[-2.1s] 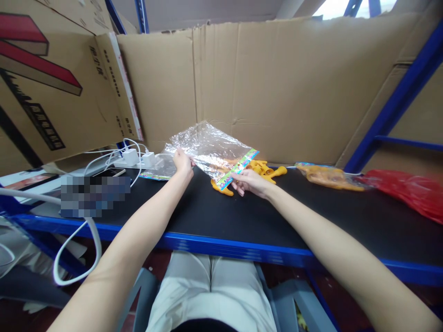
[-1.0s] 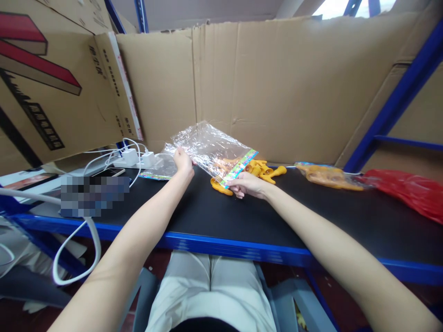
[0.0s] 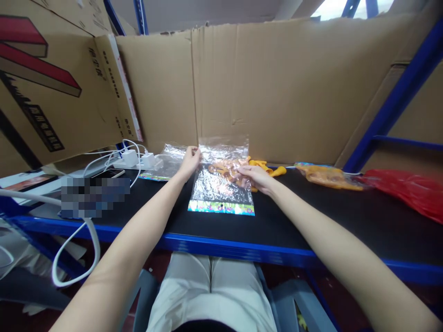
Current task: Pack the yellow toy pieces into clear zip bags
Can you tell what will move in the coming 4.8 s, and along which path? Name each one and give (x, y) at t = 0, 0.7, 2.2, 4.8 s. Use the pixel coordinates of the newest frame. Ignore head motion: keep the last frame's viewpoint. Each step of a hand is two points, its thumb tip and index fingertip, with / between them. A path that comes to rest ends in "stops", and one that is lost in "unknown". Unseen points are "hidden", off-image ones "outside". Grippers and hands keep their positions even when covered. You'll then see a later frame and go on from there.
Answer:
clear zip bag with colorful header: (222, 177) (252, 134) (171, 162) (170, 165)
left hand: (202, 150)/(201, 149) (224, 174)/(242, 162) (190, 183)/(189, 178) (205, 169)/(198, 168)
right hand: (237, 169)/(235, 171) (259, 150)/(255, 150) (237, 183)/(235, 170) (299, 177)/(314, 170)

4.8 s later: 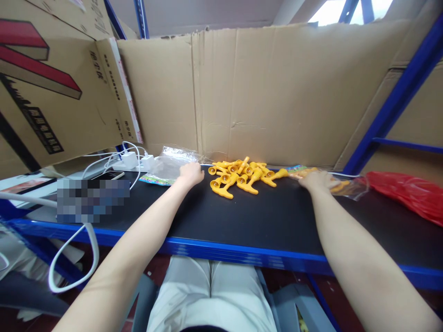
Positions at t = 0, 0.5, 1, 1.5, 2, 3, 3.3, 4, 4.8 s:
clear zip bag with colorful header: (331, 183) (331, 183) (331, 183) (308, 153) (260, 152) (255, 163) (253, 162) (256, 151) (252, 143)
left hand: (205, 172)/(198, 170) (205, 172)/(199, 172) (219, 178)/(218, 170) (226, 191)/(225, 172) (230, 188)/(227, 173) (242, 167)/(245, 159) (239, 155)/(239, 155) (242, 139)/(243, 143) (233, 124)/(235, 129)
right hand: (299, 179)/(314, 173) (303, 177)/(307, 173) (310, 175)/(311, 171) (304, 159)/(310, 150) (264, 154)/(265, 148) unknown

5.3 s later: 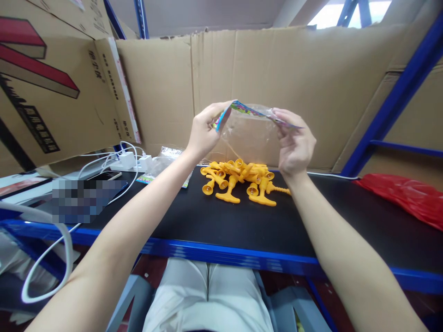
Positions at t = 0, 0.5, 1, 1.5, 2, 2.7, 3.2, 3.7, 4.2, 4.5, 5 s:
clear zip bag with colorful header: (253, 134) (241, 119) (217, 164) (221, 161) (225, 162) (232, 172) (231, 174) (224, 169) (241, 147) (244, 148) (246, 146)
left hand: (231, 111)/(238, 106) (227, 145)/(229, 132) (199, 153)/(201, 154) (203, 148)/(207, 149) (203, 147)/(209, 153) (208, 149)/(209, 156) (203, 148)/(205, 152) (194, 145)/(198, 149) (224, 163)/(223, 171) (226, 172)/(219, 178) (224, 167)/(218, 152)

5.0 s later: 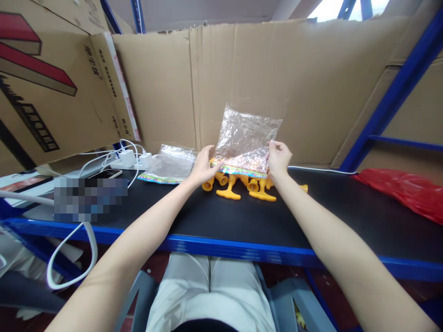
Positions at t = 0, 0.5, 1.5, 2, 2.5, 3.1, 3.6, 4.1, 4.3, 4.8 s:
clear zip bag with colorful header: (246, 142) (237, 143) (171, 162) (170, 162) (169, 160) (168, 164) stops
yellow T-handled corkscrew piece: (301, 188) (301, 188) (301, 188) (301, 188) (301, 188) (301, 188) (274, 183) (276, 182) (272, 173) (249, 149)
left hand: (224, 163)/(218, 149) (224, 171)/(245, 160) (178, 179)/(178, 176) (192, 184)/(194, 177) (191, 176)/(190, 177) (204, 176)/(208, 177) (222, 185)/(221, 181) (227, 180)/(226, 180) (226, 173)/(223, 178) (228, 166)/(232, 152)
right hand: (273, 138)/(268, 145) (264, 139)/(259, 144) (245, 167)/(244, 160) unknown

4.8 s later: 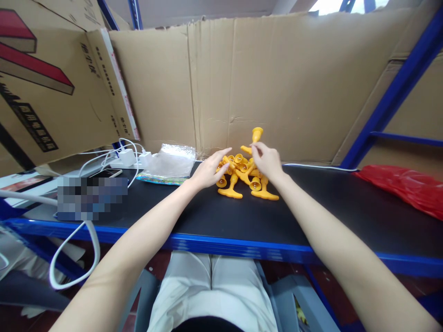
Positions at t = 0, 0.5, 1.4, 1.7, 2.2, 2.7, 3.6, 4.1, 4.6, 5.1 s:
yellow T-handled corkscrew piece: (252, 146) (237, 154) (227, 154) (228, 153) (227, 156) (227, 157) (222, 163) (221, 163) stops
yellow plastic cap sleeve: (257, 135) (250, 151) (236, 149) (240, 147) (239, 153) (237, 154) (233, 158) (236, 160) (248, 157) (259, 153)
left hand: (229, 165)/(233, 150) (227, 167)/(226, 153) (220, 162)/(220, 155) (220, 161)/(219, 155) (218, 162)/(218, 156) (216, 163)/(217, 156) (212, 172)/(210, 174) (213, 168)/(213, 171) (222, 172)/(220, 172) (217, 169)/(216, 167)
right hand: (254, 149)/(250, 147) (233, 165)/(227, 153) (237, 156)/(237, 139) (241, 151)/(247, 135) (244, 145)/(242, 155) (241, 153)/(239, 151) (239, 162)/(230, 154) (236, 164)/(232, 158) (235, 172)/(236, 171) (254, 155)/(253, 151)

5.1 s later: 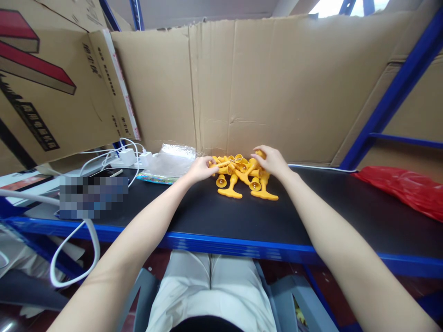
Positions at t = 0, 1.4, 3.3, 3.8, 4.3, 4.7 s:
yellow T-handled corkscrew piece: (217, 165) (204, 155) (199, 164) (199, 163) (202, 162) (205, 160)
yellow plastic cap sleeve: (259, 154) hidden (275, 163) stops
left hand: (216, 169)/(216, 167) (202, 161)/(203, 159) (203, 167)/(204, 165) (199, 168)/(202, 165) unknown

